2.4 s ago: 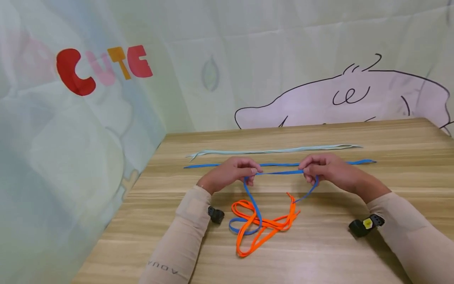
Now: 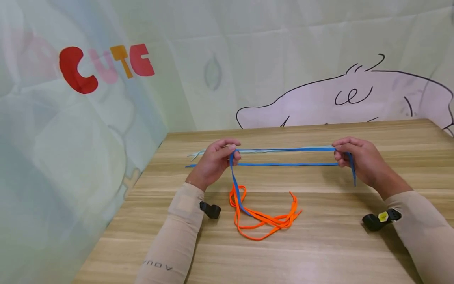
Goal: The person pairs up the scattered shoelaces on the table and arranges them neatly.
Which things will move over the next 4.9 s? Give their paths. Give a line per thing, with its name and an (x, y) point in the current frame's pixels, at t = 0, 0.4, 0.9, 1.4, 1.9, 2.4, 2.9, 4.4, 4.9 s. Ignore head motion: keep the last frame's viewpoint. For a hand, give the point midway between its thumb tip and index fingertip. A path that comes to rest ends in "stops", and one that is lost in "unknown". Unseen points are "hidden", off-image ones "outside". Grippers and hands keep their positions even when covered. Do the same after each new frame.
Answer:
blue shoelace: (275, 151) (276, 148) (278, 147) (278, 147) (279, 150) (281, 152) (281, 154) stops
left hand: (228, 146) (223, 143) (219, 141) (217, 141) (217, 143) (216, 149) (215, 153) (209, 157) (207, 158)
right hand: (322, 146) (324, 144) (330, 147) (330, 147) (331, 150) (334, 150) stops

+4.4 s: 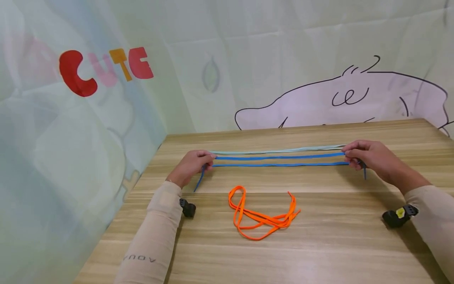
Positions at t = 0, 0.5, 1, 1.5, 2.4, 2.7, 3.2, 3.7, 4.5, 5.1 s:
blue shoelace: (279, 158) (280, 159) (278, 160) (279, 163) (281, 165) stops
left hand: (208, 158) (206, 159) (203, 160) (201, 160) (198, 163) (196, 163) (189, 160) (186, 155) (199, 161) (205, 162)
right hand: (333, 152) (334, 152) (335, 152) (337, 155) (345, 156) (348, 155) (354, 152) (355, 149) (341, 153) (331, 155)

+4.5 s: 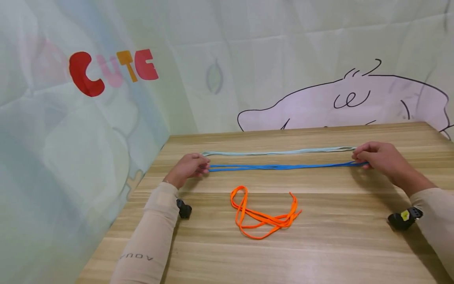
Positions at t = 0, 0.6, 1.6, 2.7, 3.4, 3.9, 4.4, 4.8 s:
orange shoelace: (260, 218) (260, 218) (260, 218) (260, 218) (260, 218) (260, 218) (260, 218) (256, 206)
left hand: (201, 161) (208, 162) (222, 168) (237, 175) (250, 181) (252, 191) stops
right hand: (342, 154) (332, 157) (318, 158) (297, 166) (289, 170) (282, 171) stops

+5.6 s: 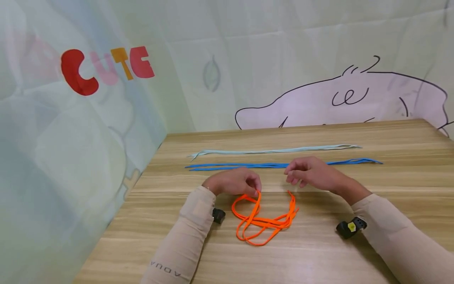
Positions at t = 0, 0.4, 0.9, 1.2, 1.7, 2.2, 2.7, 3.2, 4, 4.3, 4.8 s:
orange shoelace: (258, 202) (265, 195) (275, 182) (277, 179) (276, 173) (277, 167) (277, 167) (276, 165) (273, 164) (272, 162) (269, 158)
left hand: (249, 193) (256, 189) (265, 180) (266, 179) (265, 175) (260, 171) (258, 172) (251, 173) (245, 177) (242, 176) (234, 171)
right hand: (278, 174) (272, 178) (268, 185) (269, 187) (268, 190) (276, 179) (284, 171) (293, 164) (298, 156) (300, 154) (301, 153)

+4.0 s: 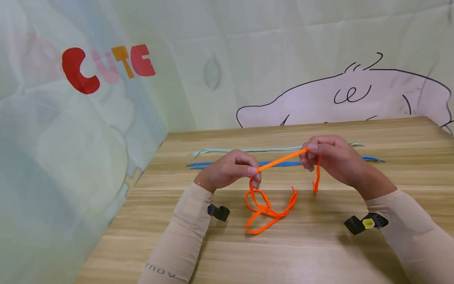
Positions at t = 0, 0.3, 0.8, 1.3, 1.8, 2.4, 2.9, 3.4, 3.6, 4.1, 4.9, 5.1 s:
orange shoelace: (275, 163) (273, 161) (271, 157) (270, 151) (270, 148) (269, 145) (266, 145) (267, 146) (268, 146) (270, 146) (274, 146) (275, 146)
left hand: (247, 176) (244, 174) (236, 169) (228, 162) (220, 153) (212, 147) (208, 146) (205, 147) (204, 147) (200, 148) (195, 148) (195, 147)
right hand: (300, 154) (302, 152) (303, 151) (302, 149) (302, 150) (300, 151) (300, 151) (306, 154) (310, 153) (322, 154) (337, 150) (339, 150)

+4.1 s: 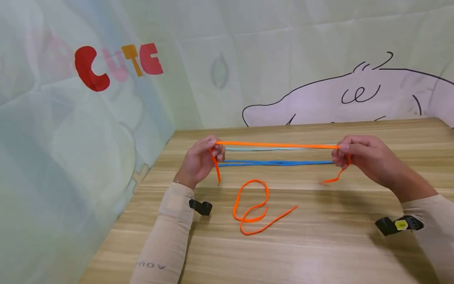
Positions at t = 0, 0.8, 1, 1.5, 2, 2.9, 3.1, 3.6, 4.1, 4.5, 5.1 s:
orange shoelace: (277, 145) (281, 145) (282, 145) (281, 146) (280, 148) (281, 151) (281, 152) (280, 156) (280, 160) (280, 167) (279, 173)
left hand: (207, 146) (202, 146) (201, 145) (199, 146) (195, 149) (199, 155) (197, 156) (195, 159) (194, 164) (196, 165) (194, 174)
right hand: (330, 153) (345, 150) (347, 150) (343, 151) (343, 152) (343, 152) (344, 152) (346, 155) (350, 156) (348, 162) (348, 172)

